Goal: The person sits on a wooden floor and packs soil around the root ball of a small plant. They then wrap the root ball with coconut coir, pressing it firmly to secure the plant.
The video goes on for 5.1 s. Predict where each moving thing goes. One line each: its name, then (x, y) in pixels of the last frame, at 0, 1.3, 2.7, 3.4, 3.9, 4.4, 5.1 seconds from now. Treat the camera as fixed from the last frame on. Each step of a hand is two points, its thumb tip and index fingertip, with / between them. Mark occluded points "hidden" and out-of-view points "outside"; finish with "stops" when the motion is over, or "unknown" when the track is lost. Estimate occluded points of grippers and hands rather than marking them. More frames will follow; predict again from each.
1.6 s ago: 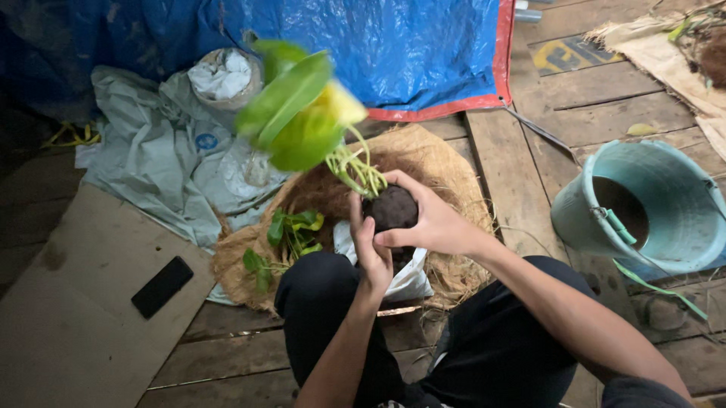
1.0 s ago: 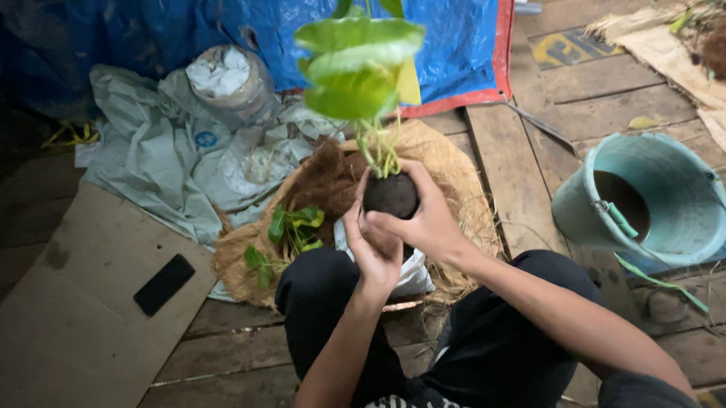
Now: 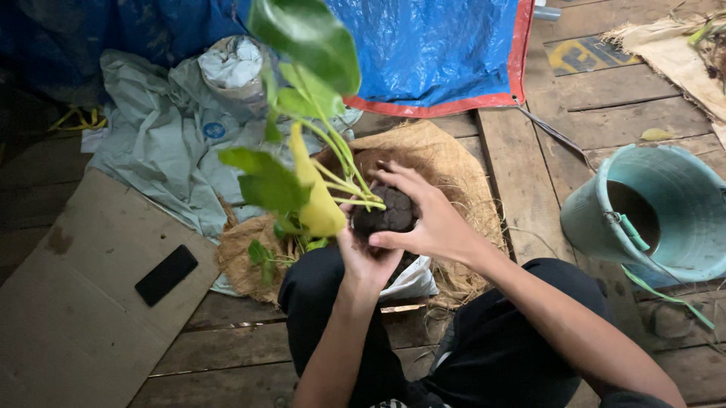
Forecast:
leafy plant with soil root ball: (363, 198) (368, 214) (388, 208) (380, 203) (379, 205) (400, 216) (435, 194)
left hand: (351, 200)/(373, 186) (349, 213)/(371, 203) (356, 207)/(374, 194) (362, 203)/(393, 192) (366, 210)/(386, 192) (374, 231)/(396, 216) (371, 212)/(385, 183)
right hand: (373, 246)/(373, 173) (369, 255)/(363, 210) (391, 251)/(369, 211) (389, 232)/(391, 178) (377, 246)/(392, 187) (385, 250)/(405, 213) (421, 216)/(423, 186)

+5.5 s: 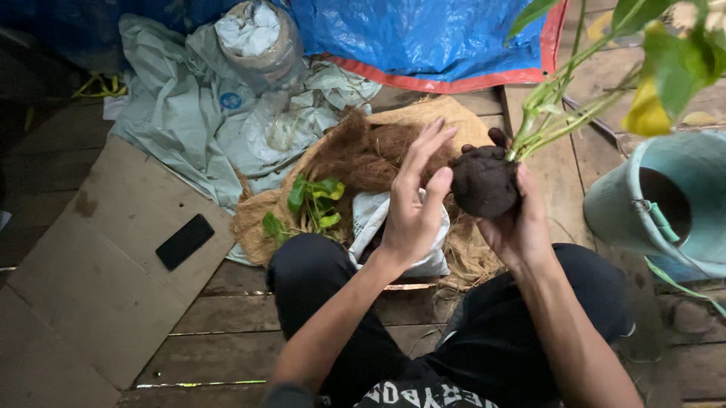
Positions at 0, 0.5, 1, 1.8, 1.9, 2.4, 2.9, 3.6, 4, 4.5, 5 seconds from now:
leafy plant with soil root ball: (510, 156) (520, 172) (515, 170) (527, 167) (533, 167) (545, 171) (429, 172) (433, 183) (444, 175) (437, 147) (351, 130)
white bag of soil: (383, 232) (383, 232) (383, 232) (383, 232) (383, 232) (383, 232) (383, 232) (383, 232) (383, 232) (383, 232) (402, 242)
left hand: (445, 175)/(450, 135) (517, 230)/(496, 155) (512, 223)/(492, 159) (510, 241)/(476, 148) (514, 242)/(470, 147) (523, 243)/(476, 156) (410, 160)/(447, 144) (412, 167)/(454, 150) (430, 173)/(454, 165) (423, 130)/(448, 135) (335, 115)/(363, 119)
right hand: (525, 165)/(495, 136) (531, 185)/(488, 167) (526, 179)/(487, 159) (558, 172)/(490, 134) (565, 173)/(492, 134) (568, 180)/(513, 153) (433, 204)/(466, 146) (442, 207)/(470, 149) (428, 199)/(452, 169) (446, 181)/(456, 122) (430, 226)/(447, 213)

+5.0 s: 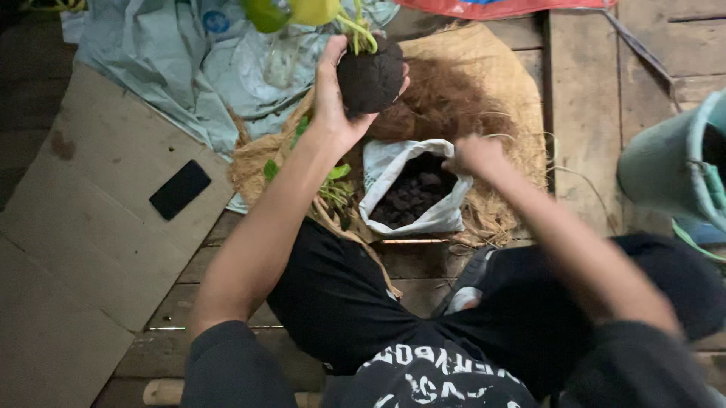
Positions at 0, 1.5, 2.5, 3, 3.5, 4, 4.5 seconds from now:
leafy plant with soil root ball: (365, 54) (400, 73) (357, 45) (323, 44) (323, 52) (328, 33) (316, 8)
bunch of brown coconut coir: (437, 100) (437, 100) (405, 68) (379, 21) (383, 30) (383, 9) (430, 50)
left hand: (345, 32)/(380, 37) (375, 48)/(410, 53) (331, 24)/(367, 28) (301, 34)/(331, 33) (306, 41)/(333, 42) (305, 25)/(339, 24) (293, 8)/outside
right hand: (445, 169)/(464, 155) (419, 255)/(420, 253) (387, 110)/(391, 95) (419, 76)/(412, 67) (424, 90)/(420, 61) (431, 9)/(420, 18) (492, 3)/(464, 13)

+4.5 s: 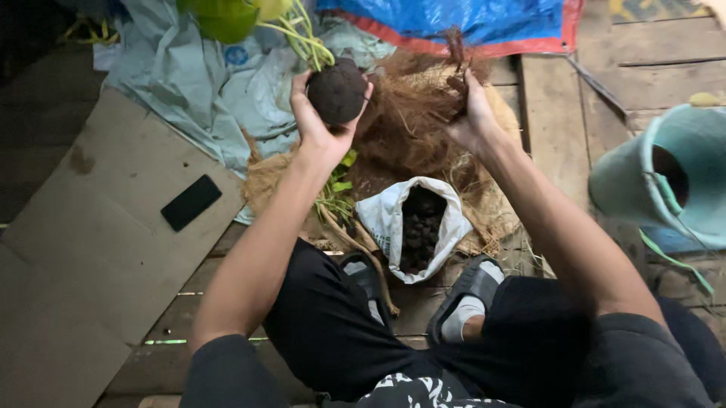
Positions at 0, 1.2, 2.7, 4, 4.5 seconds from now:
leafy plant with soil root ball: (326, 68) (411, 28) (512, 20) (457, 35) (419, 50)
bunch of brown coconut coir: (425, 96) (580, 75) (537, 128) (416, 72) (406, 74)
left hand: (306, 67)/(339, 60) (428, 79)/(421, 27) (532, 78)/(495, 13) (328, 30)/(330, 15) (367, 54)/(377, 51)
right hand: (468, 68)/(445, 75) (650, 54)/(582, 63) (548, 111)/(507, 105) (470, 43)/(440, 38) (441, 49)/(407, 53)

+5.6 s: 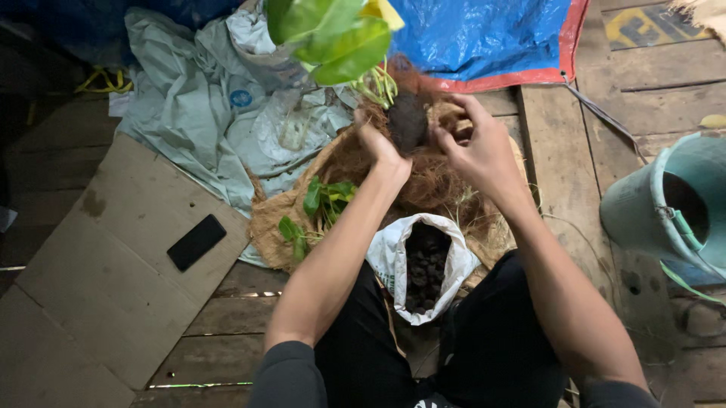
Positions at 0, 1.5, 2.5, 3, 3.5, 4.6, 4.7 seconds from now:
leafy plant with soil root ball: (391, 100) (437, 122) (410, 82) (377, 93) (380, 94) (386, 90) (392, 89)
bunch of brown coconut coir: (408, 104) (439, 147) (410, 117) (394, 120) (394, 125) (407, 118) (414, 119)
left hand: (355, 114)/(376, 108) (415, 105)/(439, 105) (391, 96)/(383, 82) (358, 96)/(359, 100) (360, 92)/(353, 97) (369, 96)/(369, 87) (377, 98)/(377, 86)
right hand: (438, 132)/(446, 98) (445, 104)/(431, 92) (422, 132)/(436, 81) (404, 151)/(422, 93) (432, 129)/(426, 125) (403, 131)/(457, 79) (412, 131)/(457, 76)

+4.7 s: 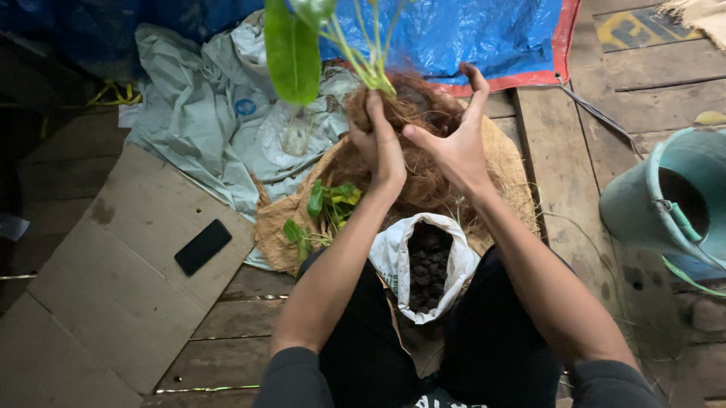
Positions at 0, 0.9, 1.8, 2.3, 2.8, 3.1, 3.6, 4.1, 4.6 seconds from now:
leafy plant with soil root ball: (388, 88) (450, 88) (483, 102) (471, 101) (459, 102) (452, 106) (431, 117) (427, 128) (395, 137)
bunch of brown coconut coir: (411, 117) (443, 116) (477, 128) (463, 123) (454, 127) (446, 132) (421, 150) (421, 167) (408, 172)
left hand: (374, 97)/(374, 85) (424, 109)/(416, 78) (467, 128)/(460, 106) (457, 133)/(450, 109) (440, 122)/(436, 117) (418, 121)/(421, 108) (398, 125)/(414, 117) (398, 119)/(410, 117) (368, 140)/(381, 137)
right hand: (408, 128)/(452, 74) (482, 95)/(453, 88) (496, 103)/(474, 96) (489, 108)/(462, 99) (484, 105)/(462, 105) (467, 107)/(452, 106) (447, 120)/(434, 110) (438, 125)/(432, 111) (412, 144)/(408, 133)

